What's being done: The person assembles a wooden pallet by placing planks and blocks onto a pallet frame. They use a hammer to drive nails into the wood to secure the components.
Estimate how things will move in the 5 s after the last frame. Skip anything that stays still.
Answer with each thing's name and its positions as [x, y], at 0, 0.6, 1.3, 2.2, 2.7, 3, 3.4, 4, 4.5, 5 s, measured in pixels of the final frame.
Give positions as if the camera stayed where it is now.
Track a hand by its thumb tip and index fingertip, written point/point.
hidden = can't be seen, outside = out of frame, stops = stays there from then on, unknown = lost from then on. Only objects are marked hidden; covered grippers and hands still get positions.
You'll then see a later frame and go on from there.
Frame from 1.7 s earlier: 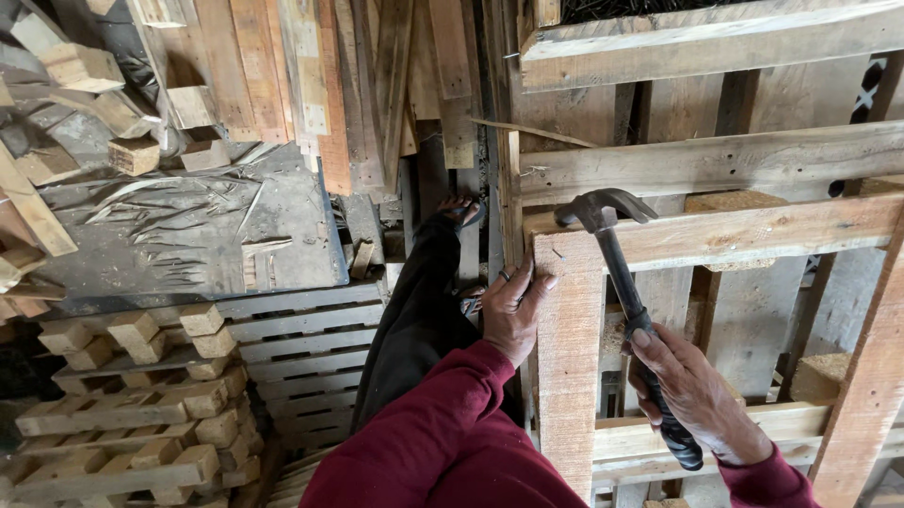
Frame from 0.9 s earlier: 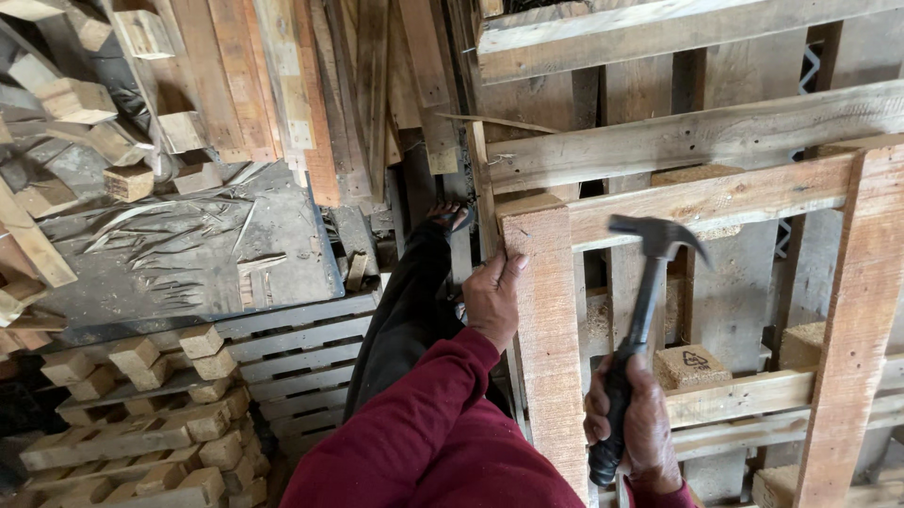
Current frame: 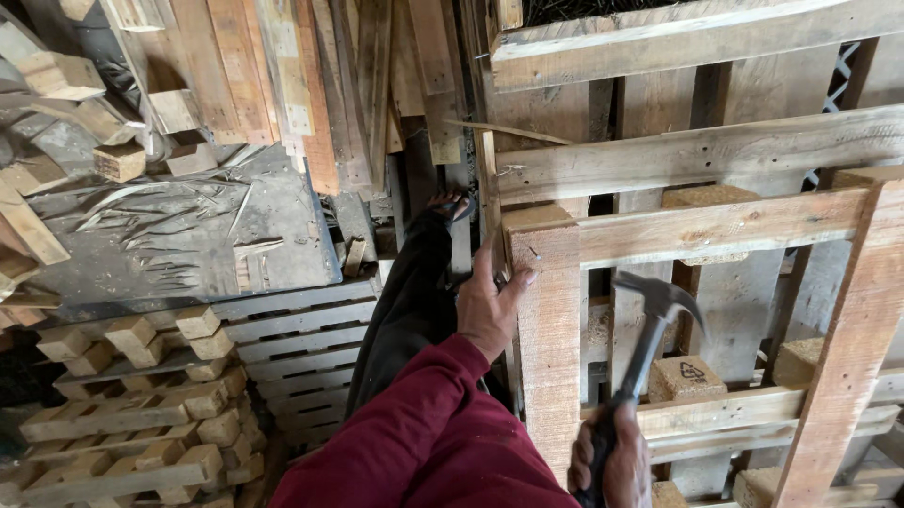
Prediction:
claw hammer with black grip: [633, 378] [611, 295] [576, 343] [599, 342] [604, 335] [619, 347] [584, 310] [802, 335] [715, 305] [640, 270]
left hand: [529, 272]/[502, 231] [533, 272]/[514, 230] [535, 263]/[506, 275] [521, 245]/[516, 236] [519, 245]/[519, 243] [496, 245]/[504, 244] [478, 242]/[496, 259] [482, 237]/[497, 243] stops
right hand: [633, 400]/[595, 420] [635, 331]/[626, 362] [567, 375]/[559, 385] [606, 357]/[569, 376] [602, 357]/[567, 375] [609, 388]/[586, 389] [577, 351]/[580, 346] [713, 405]/[671, 391] [699, 361]/[658, 349] [645, 319]/[623, 313]

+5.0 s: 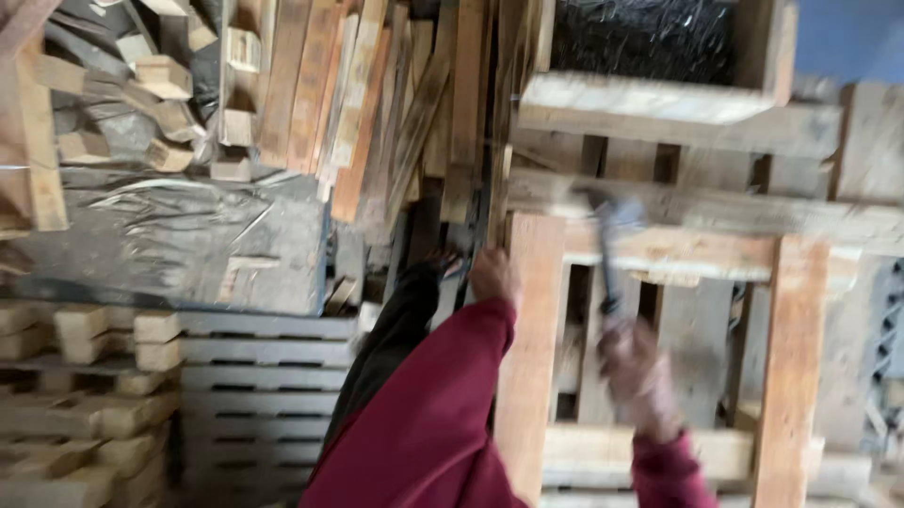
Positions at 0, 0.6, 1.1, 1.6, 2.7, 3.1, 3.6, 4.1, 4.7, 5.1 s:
claw hammer with black grip: [612, 282] [533, 434] outside outside [357, 494] outside [361, 500] [378, 436] outside outside
bunch of dark nails: hidden [478, 310] [538, 398] [505, 440] [552, 432] [552, 440] [545, 442] [532, 430] hidden hidden
left hand: [487, 236]/[496, 254] [484, 269]/[493, 283] [558, 384]/[570, 384] [529, 447]/[524, 446] [563, 454]/[553, 439] [566, 468]/[556, 450] [566, 463]/[555, 449] [534, 444]/[532, 427] [542, 453]/[540, 438] [552, 457]/[544, 440]
right hand: [614, 323]/[596, 324] [522, 471]/[511, 472] outside outside [326, 503]/[310, 502] outside/[348, 505] [330, 504]/outside [344, 448]/[345, 464] outside outside

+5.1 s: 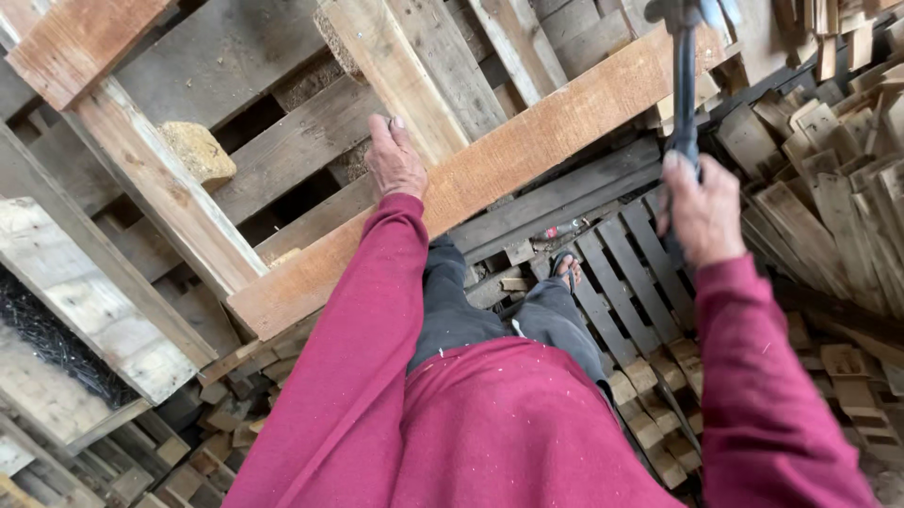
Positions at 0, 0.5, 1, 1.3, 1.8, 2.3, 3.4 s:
claw hammer with black grip: [684, 120] [528, 326] [492, 320] [489, 331] [494, 326] [544, 280] [657, 255]
left hand: [394, 104]/[390, 119] [393, 129]/[391, 146] [392, 134]/[390, 152] [390, 135]/[387, 155] [387, 134]/[386, 154] [389, 110]/[389, 128] [406, 130]/[400, 144]
right hand: [668, 159]/[667, 186] [538, 318]/[520, 335] [506, 312]/[483, 326] [501, 322]/[475, 331] [506, 318]/[478, 327] [545, 327]/[555, 316] [685, 292]/[701, 267]

